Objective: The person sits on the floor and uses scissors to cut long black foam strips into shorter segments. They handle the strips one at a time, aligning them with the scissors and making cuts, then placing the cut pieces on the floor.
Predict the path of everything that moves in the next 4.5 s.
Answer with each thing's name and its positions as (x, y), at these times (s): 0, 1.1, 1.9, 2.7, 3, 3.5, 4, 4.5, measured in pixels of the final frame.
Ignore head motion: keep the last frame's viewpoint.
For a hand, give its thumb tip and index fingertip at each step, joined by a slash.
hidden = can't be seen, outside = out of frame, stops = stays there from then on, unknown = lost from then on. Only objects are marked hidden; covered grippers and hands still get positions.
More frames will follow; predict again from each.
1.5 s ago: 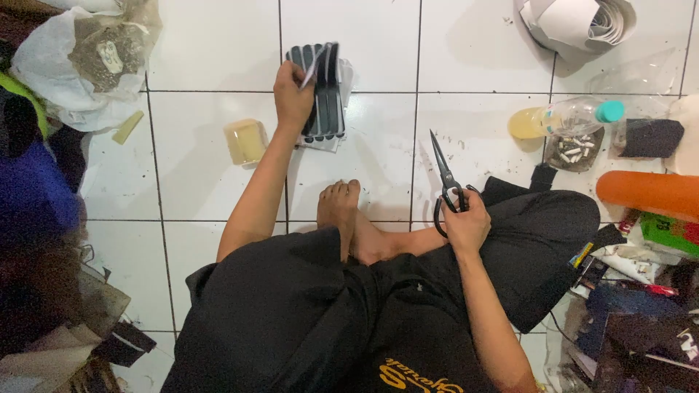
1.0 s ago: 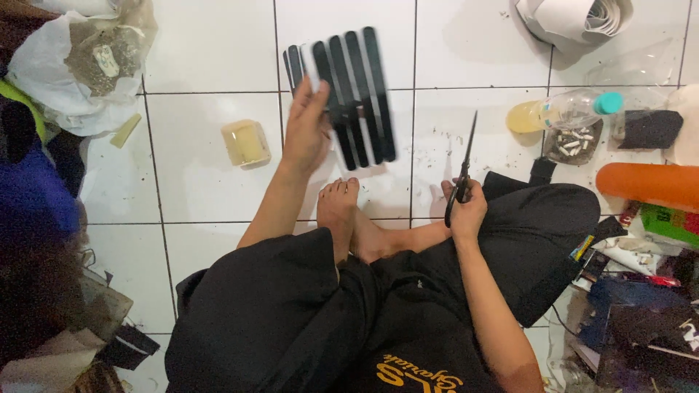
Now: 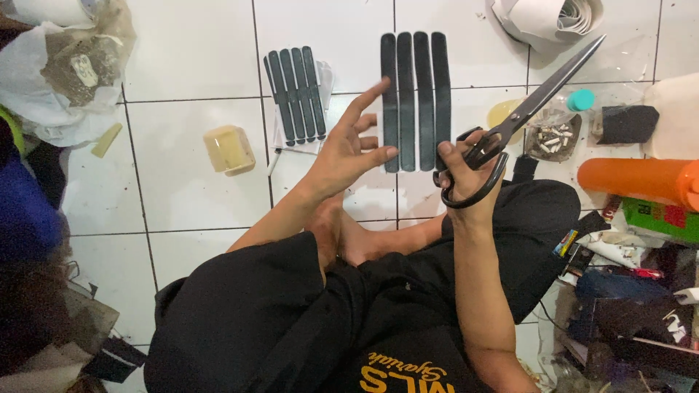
large black scissors: (497, 139) (402, 190) (400, 194) (402, 199) (402, 198) (402, 197) (395, 189) (391, 189)
sheet of joined black foam strips: (416, 104) (423, 73) (420, 75) (419, 83) (419, 82) (417, 86) (402, 86) (402, 102)
left hand: (396, 149)/(378, 77) (391, 155)/(391, 109) (390, 156)/(388, 109) (394, 160)/(390, 113) (394, 161)/(390, 114) (394, 162)/(391, 114) (379, 137)/(371, 90) (382, 152)/(375, 105)
right hand: (444, 139)/(467, 139) (395, 227)/(377, 202) (404, 230)/(375, 207) (376, 221)/(381, 230) (392, 221)/(374, 221) (402, 240)/(377, 219) (393, 227)/(383, 229) (392, 217)/(377, 224)

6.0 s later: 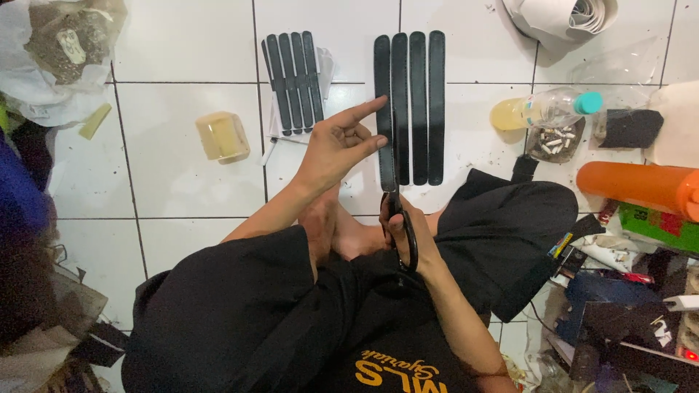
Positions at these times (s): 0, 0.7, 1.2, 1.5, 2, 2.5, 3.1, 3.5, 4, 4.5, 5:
large black scissors: (396, 188) (399, 186) (393, 190) (395, 184) (400, 178) (402, 179) (400, 181) (399, 179) (403, 176) (400, 173) (402, 178)
sheet of joined black foam strips: (415, 109) (418, 112) (411, 106) (414, 113) (423, 121) (425, 124) (418, 137) (417, 138) (415, 138) (413, 129) (419, 133)
single black foam strip: hidden hidden hidden hidden hidden hidden (388, 164) (389, 165) (394, 174) (389, 174) (379, 180)
left hand: (383, 144)/(378, 106) (385, 151)/(382, 110) (381, 131)/(373, 93) (378, 132)/(373, 95) (390, 147)/(381, 111) (390, 151)/(381, 114) (383, 140)/(377, 101) (385, 141)/(376, 101) (393, 151)/(384, 111) (385, 129)/(378, 131) (386, 140)/(382, 144)
right hand: (392, 215)/(382, 224) (395, 211)/(377, 222) (394, 218)/(377, 227) (399, 208)/(371, 213) (395, 200)/(378, 166) (397, 204)/(377, 200) (399, 203)/(379, 163) (394, 209)/(376, 206) (394, 192)/(372, 198) (400, 208)/(375, 184) (377, 219)/(374, 220)

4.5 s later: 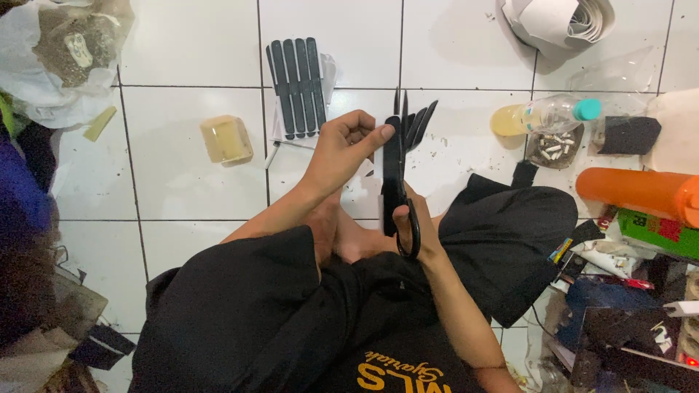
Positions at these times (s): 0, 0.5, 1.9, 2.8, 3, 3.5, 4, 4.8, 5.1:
large black scissors: (402, 175) (404, 180) (406, 185) (407, 193) (407, 198) (419, 183) (406, 182) (405, 189) (406, 189)
sheet of joined black foam strips: (415, 131) (421, 135) (421, 162) (412, 183) (405, 169) (391, 137) hidden hidden hidden
single black foam strip: (391, 175) (382, 181) (373, 149) (374, 150) (373, 150) (392, 103) (381, 94) (392, 84) (393, 81)
left hand: (388, 130)/(381, 133) (389, 141)/(385, 146) (397, 149)/(395, 154) (396, 164)/(391, 165) (393, 168)/(386, 168) (396, 115)/(378, 89) (401, 130)/(395, 94) (403, 141)/(402, 83) (402, 142)/(404, 86)
right hand: (401, 209)/(377, 186) (379, 219)/(375, 221) (390, 229)/(380, 194) (413, 236)/(384, 220) (418, 241)/(390, 233) (455, 213)/(398, 218) (412, 219)/(381, 210) (414, 229)/(388, 232) (414, 230)/(394, 242)

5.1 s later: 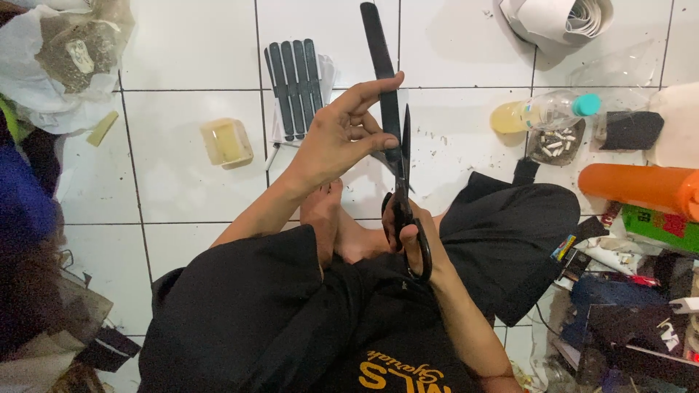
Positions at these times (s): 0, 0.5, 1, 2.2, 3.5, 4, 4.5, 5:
single black foam strip: (386, 81) (385, 86) (385, 90) (390, 116) (395, 141) (393, 148) (390, 151) (393, 164)
left hand: (396, 141)/(396, 85) (397, 151)/(395, 86) (388, 142)/(381, 88) (387, 142)/(385, 94) (395, 140)/(389, 106) (391, 140)/(389, 107) (392, 140)/(384, 91) (394, 141)/(386, 98)
right hand: (410, 230)/(392, 242) (410, 227)/(382, 234) (410, 232)/(379, 229) (379, 213)/(383, 236) (380, 208)/(387, 216) (383, 208)/(379, 218) (398, 220)/(381, 219) (375, 212)/(369, 215)

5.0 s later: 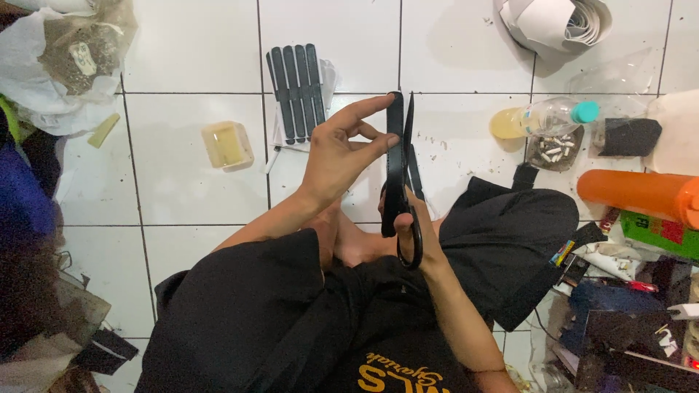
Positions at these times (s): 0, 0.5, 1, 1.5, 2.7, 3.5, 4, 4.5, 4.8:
large black scissors: (406, 179) (409, 172) (414, 169) (404, 174) (409, 176) (408, 185) (411, 194) (425, 188) (423, 200)
single black foam strip: (395, 164) (400, 166) (402, 172) (382, 175) (377, 176) (369, 149) (367, 143) (357, 142) (363, 156)
left hand: (396, 141)/(390, 98) (401, 151)/(394, 109) (403, 159)/(400, 117) (393, 137)/(392, 141) (394, 140)/(403, 144) (397, 144)/(401, 148) (388, 161)/(386, 162) (384, 129)/(390, 134) (388, 114)/(398, 118)
right hand: (376, 212)/(370, 215) (393, 206)/(390, 211) (407, 203)/(383, 198) (374, 205)/(386, 220) (396, 207)/(385, 222) (416, 232)/(388, 226) (424, 232)/(406, 233) (425, 221)/(412, 222) (470, 233)/(405, 249)

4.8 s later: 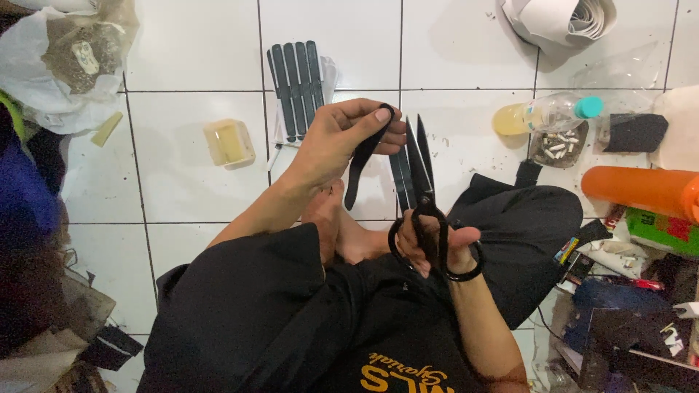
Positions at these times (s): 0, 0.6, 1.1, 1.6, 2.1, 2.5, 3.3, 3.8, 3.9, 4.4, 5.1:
large black scissors: (425, 199) (424, 206) (436, 208) (418, 159) (437, 177) (439, 151) (463, 144) (466, 118) (465, 129) (475, 153) (479, 154)
sheet of joined black foam strips: (406, 179) (406, 179) (406, 179) (406, 179) (406, 179) (409, 167) (429, 151) (432, 120) (423, 113) (402, 101) (422, 88)
single black foam strip: (362, 155) (352, 166) (351, 161) (381, 159) (367, 79) (365, 65) (365, 65) (365, 65) (365, 65) (365, 65) hidden
left hand: (389, 112)/(398, 116) (389, 139)/(398, 136) (385, 133)/(393, 134) (372, 107)/(375, 109) (370, 82)/(350, 72) (363, 140)/(361, 138) (302, 189)/(297, 193) (400, 128)/(399, 132) (395, 117)/(395, 120) (379, 112)/(379, 108) (379, 101)/(373, 81)
right hand: (471, 232)/(407, 248) (466, 229)/(422, 257) (467, 231)/(409, 248) (377, 179)/(403, 175) (412, 182)/(423, 190) (414, 175)/(436, 173) (434, 146)/(450, 152) (431, 122)/(449, 128) (425, 134)/(447, 137) (439, 162)/(454, 170) (433, 168)/(461, 169)

